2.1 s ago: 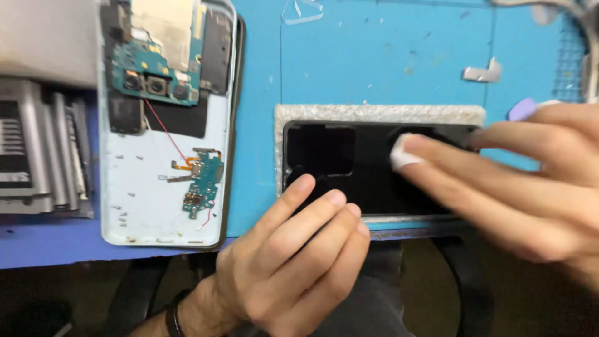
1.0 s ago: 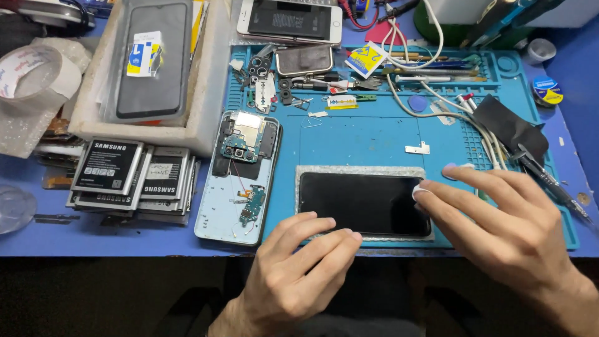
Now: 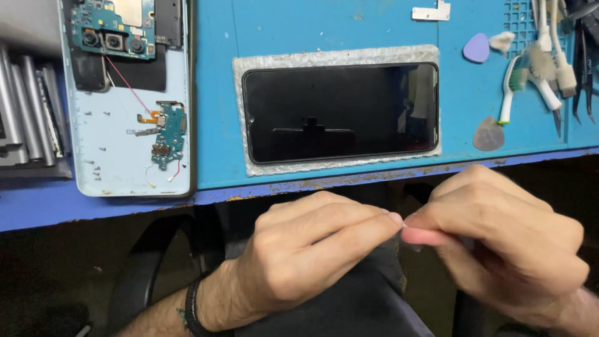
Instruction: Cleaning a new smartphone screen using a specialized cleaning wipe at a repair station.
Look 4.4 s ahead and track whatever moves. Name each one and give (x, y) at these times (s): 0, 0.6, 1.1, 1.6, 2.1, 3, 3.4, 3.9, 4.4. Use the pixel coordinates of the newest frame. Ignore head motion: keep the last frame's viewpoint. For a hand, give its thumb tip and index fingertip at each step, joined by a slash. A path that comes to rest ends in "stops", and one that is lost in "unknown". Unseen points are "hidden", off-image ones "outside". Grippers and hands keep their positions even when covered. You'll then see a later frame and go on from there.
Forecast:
white cleaning wipe: (404, 225) (424, 224) (422, 232) (471, 129) (403, 96) (386, 127) (378, 97) (379, 87) (388, 97)
left hand: (379, 230)/(391, 226) (396, 222)/(404, 218) (390, 226)/(393, 231) (347, 193)/(360, 179) (365, 168)/(294, 70) (362, 182)/(286, 82) (361, 183)/(286, 78) (364, 183)/(284, 73) (369, 176)/(296, 56)
right hand: (405, 227)/(411, 225) (411, 237)/(423, 217) (413, 274)/(415, 211) (503, 142)/(499, 130) (416, 135)/(397, 101) (420, 178)/(380, 134) (406, 152)/(372, 100) (417, 137)/(374, 94) (434, 137)/(387, 102)

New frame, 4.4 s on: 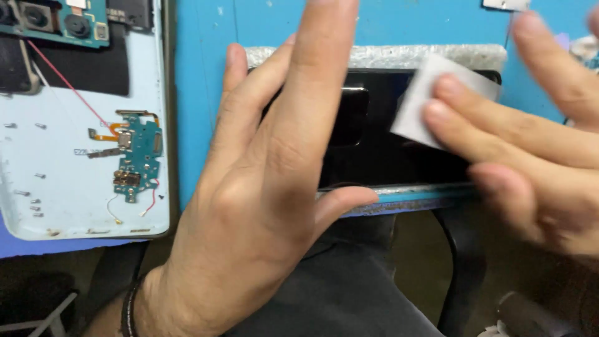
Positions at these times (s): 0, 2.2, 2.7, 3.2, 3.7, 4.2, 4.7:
white cleaning wipe: (440, 103) (392, 121) (376, 126) (352, 140) (308, 140) (291, 127) (280, 111)
right hand: (499, 167)/(435, 108) (449, 172)/(383, 114) (422, 190)/(358, 130) (431, 211)/(371, 138) (379, 210)/(326, 139) (366, 180)/(317, 124) (345, 198)/(295, 139)

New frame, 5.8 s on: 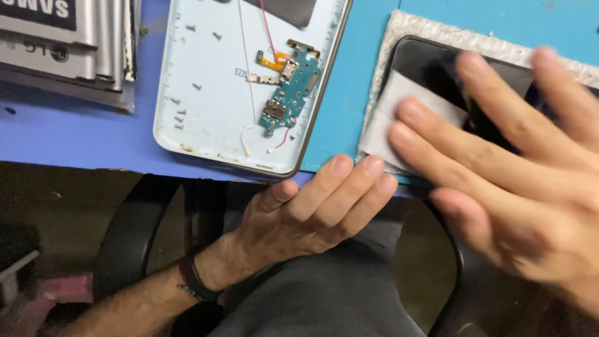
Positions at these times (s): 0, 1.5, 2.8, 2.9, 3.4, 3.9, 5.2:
white cleaning wipe: (407, 122) (512, 91) (441, 65) (398, 111) (409, 100) (399, 125) (413, 139)
left hand: (374, 193)/(389, 181) (379, 209)/(392, 189) (382, 208)/(394, 185) (379, 208)/(392, 185) (379, 201)/(392, 185) (376, 203)/(389, 186) (371, 191)/(391, 182)
right hand: (462, 179)/(412, 112) (542, 153)/(488, 92) (489, 152)/(431, 96) (457, 166)/(399, 107) (463, 155)/(400, 90) (455, 183)/(395, 119) (457, 199)/(401, 134)

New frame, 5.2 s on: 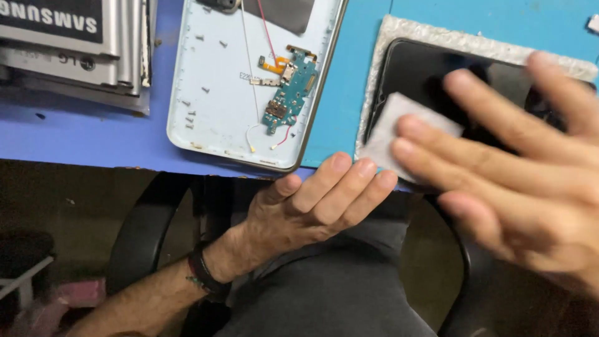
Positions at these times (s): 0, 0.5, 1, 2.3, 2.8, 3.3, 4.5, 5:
white cleaning wipe: (407, 137) (426, 129) (494, 140) (402, 100) (394, 113) (393, 118) (426, 92) (410, 105)
left hand: (372, 188)/(390, 178) (377, 184)/(391, 179) (377, 182)/(388, 179) (376, 180)/(387, 180) (378, 187)/(390, 180) (381, 185)/(389, 178) (384, 190)/(391, 179) (384, 196)/(389, 181)
right hand: (449, 190)/(397, 132) (463, 183)/(410, 130) (528, 197)/(485, 147) (452, 169)/(401, 113) (445, 181)/(397, 125) (447, 174)/(399, 116) (465, 146)/(413, 88) (449, 153)/(399, 97)

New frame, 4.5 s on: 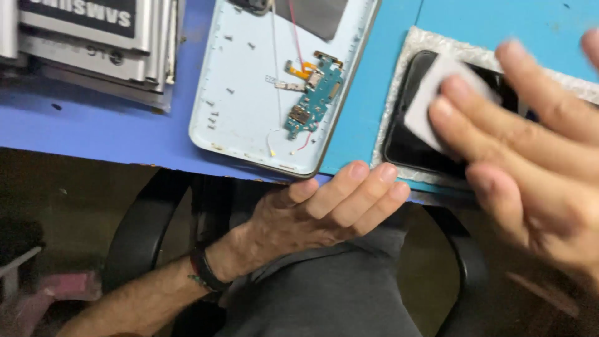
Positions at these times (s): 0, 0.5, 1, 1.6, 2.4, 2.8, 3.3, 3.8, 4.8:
white cleaning wipe: (447, 101) (431, 113) (442, 101) (403, 81) (434, 100) (405, 95) (422, 97) (443, 97) (448, 101)
right hand: (485, 158)/(433, 96) (469, 164)/(418, 105) (488, 154)/(426, 97) (472, 144)/(415, 88) (481, 148)/(418, 91) (471, 150)/(411, 97) (472, 148)/(413, 90) (487, 145)/(423, 89) (481, 162)/(423, 104)

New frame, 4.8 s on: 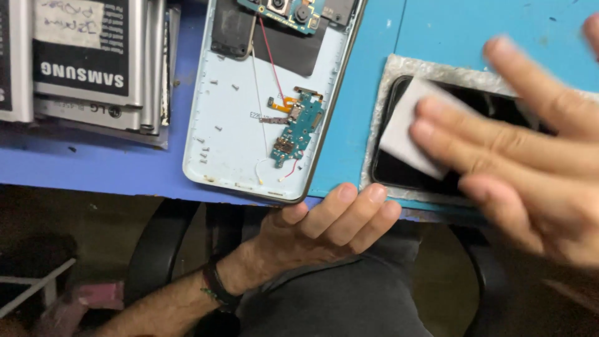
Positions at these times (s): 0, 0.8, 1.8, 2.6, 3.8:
white cleaning wipe: (426, 125) (385, 130) (395, 171) (433, 133) (406, 137)
left hand: (385, 218)/(392, 205) (380, 215)/(390, 206) (379, 220)/(384, 217) (387, 203)/(384, 205) (380, 210)/(386, 212)
right hand: (461, 183)/(403, 128) (455, 182)/(398, 129) (438, 221)/(385, 161) (473, 205)/(418, 141) (452, 212)/(403, 149)

